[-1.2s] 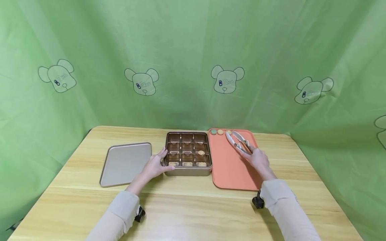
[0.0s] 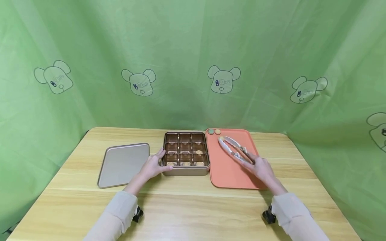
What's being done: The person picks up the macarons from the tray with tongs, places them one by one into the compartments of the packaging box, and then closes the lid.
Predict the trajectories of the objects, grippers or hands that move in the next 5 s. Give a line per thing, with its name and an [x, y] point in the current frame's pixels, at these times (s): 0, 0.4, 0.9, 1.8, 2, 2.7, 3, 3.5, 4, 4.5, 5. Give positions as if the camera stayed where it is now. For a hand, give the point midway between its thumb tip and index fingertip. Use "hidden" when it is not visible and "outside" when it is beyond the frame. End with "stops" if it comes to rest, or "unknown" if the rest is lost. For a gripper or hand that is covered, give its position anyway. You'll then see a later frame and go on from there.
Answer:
white-tipped metal tongs: [238, 151] [234, 151] [226, 154] [213, 158] [213, 158] [226, 152] [236, 150] [238, 150] [234, 145] stops
orange macaron: [222, 139] [214, 136] [202, 137] [189, 145] [185, 152] stops
right hand: [253, 155] [248, 155] [240, 157] [228, 161] [229, 161] [241, 156] [249, 154] [251, 153] [246, 149] stops

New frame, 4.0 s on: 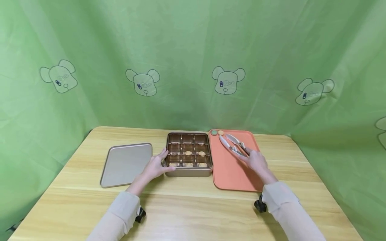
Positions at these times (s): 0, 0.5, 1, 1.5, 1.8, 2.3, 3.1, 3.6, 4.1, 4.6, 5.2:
white-tipped metal tongs: [238, 147] [235, 144] [236, 145] [241, 148] [232, 149] [212, 152] [202, 154] [219, 149] [232, 147] stops
orange macaron: [221, 133] [221, 133] [223, 134] [224, 134] [212, 133] [189, 138] [174, 153] stops
right hand: [250, 151] [247, 150] [248, 151] [254, 151] [246, 152] [227, 155] [217, 157] [233, 152] [244, 149] [248, 153] [245, 151]

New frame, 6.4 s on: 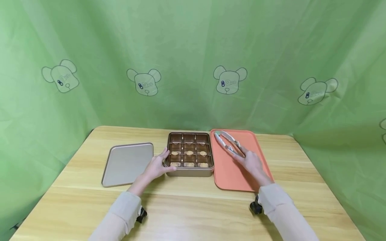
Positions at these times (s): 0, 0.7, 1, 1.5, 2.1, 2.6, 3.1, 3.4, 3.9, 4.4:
white-tipped metal tongs: [233, 146] [229, 149] [226, 150] [227, 151] [239, 151] [250, 153] [258, 154] [262, 154] [272, 154] [283, 156]
green macaron: [218, 133] [207, 134] [204, 136] [203, 139] [203, 144] stops
right hand: [245, 149] [243, 152] [240, 153] [239, 153] [249, 156] [261, 159] [267, 163] [271, 166] [281, 165] [290, 167]

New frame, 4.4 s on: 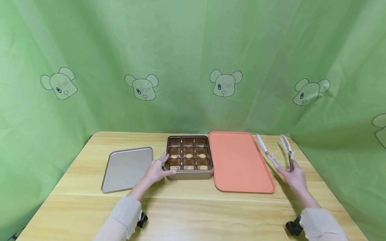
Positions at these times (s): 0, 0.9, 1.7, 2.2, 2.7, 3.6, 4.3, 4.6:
white-tipped metal tongs: [281, 156] [282, 161] [283, 162] [284, 165] stops
left hand: [182, 162] [182, 161] [182, 161] [181, 159] [167, 161] [153, 166] [131, 171] [123, 174]
right hand: [288, 167] [292, 170] [293, 167] [280, 156] [260, 154] [228, 164] [205, 167] [194, 170]

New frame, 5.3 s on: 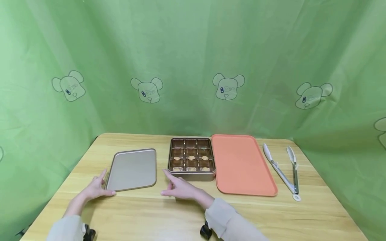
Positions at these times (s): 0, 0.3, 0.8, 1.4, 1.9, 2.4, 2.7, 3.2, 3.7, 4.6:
square metal box lid: [132, 170] [132, 170] [132, 170] [132, 170] [133, 172] [132, 165] [133, 158] [151, 148] [169, 144] [182, 150]
left hand: [121, 181] [122, 180] [122, 181] [123, 180] [121, 183] [118, 177] [117, 170] [132, 158] [151, 148] [164, 149]
right hand: [172, 179] [166, 177] [165, 175] [163, 176] [164, 176] [163, 171] [167, 166] [186, 160] [205, 157] [219, 144]

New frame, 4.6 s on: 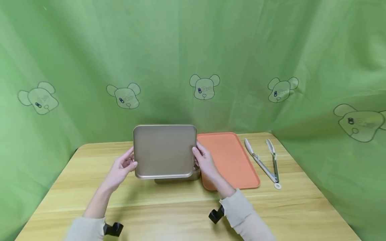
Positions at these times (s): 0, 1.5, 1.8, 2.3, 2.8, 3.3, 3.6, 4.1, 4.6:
square metal box lid: [165, 151] [163, 153] [163, 152] [165, 151] [168, 150] [172, 153] [174, 153] stops
left hand: [147, 153] [146, 152] [147, 152] [149, 154] [154, 164] [158, 163] [161, 162] [164, 160] [164, 162]
right hand: [201, 142] [201, 143] [200, 144] [201, 155] [202, 157] [207, 159] stops

